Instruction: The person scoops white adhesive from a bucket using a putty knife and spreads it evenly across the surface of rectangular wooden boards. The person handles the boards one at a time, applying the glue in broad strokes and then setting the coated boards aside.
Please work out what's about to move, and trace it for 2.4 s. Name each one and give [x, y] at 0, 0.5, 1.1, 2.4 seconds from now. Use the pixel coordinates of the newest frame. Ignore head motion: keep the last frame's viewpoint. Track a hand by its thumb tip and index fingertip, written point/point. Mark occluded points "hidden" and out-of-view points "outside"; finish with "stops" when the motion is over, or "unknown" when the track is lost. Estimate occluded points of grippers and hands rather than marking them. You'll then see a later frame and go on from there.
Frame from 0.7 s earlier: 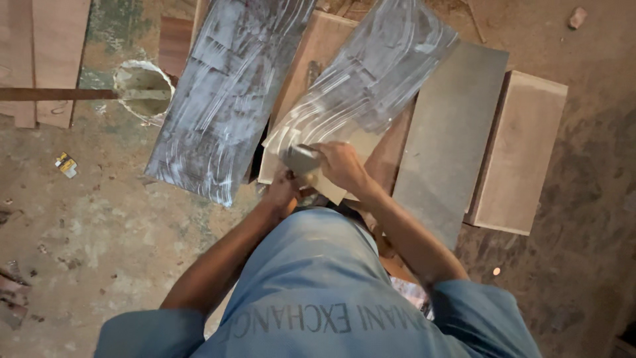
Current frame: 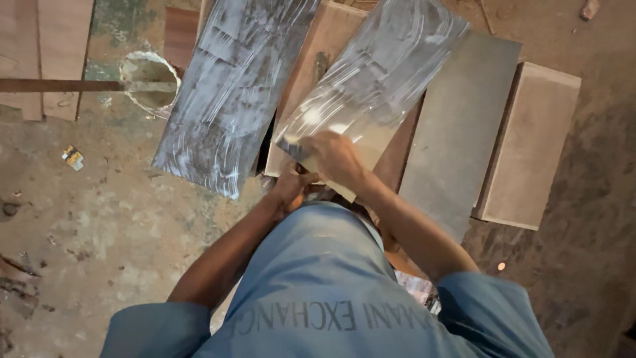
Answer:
glue-streaked grey laminate board: [372, 89] [364, 90] [369, 100] [368, 106]
metal putty knife: [295, 149] [335, 172] [342, 149] [367, 156]
left hand: [319, 175]/[320, 164] [304, 170]/[306, 156] [309, 166]/[309, 156] [316, 172]/[317, 161]
right hand: [310, 151]/[300, 140] [344, 184]/[342, 157] [359, 154]/[346, 137] [388, 158]/[375, 146]

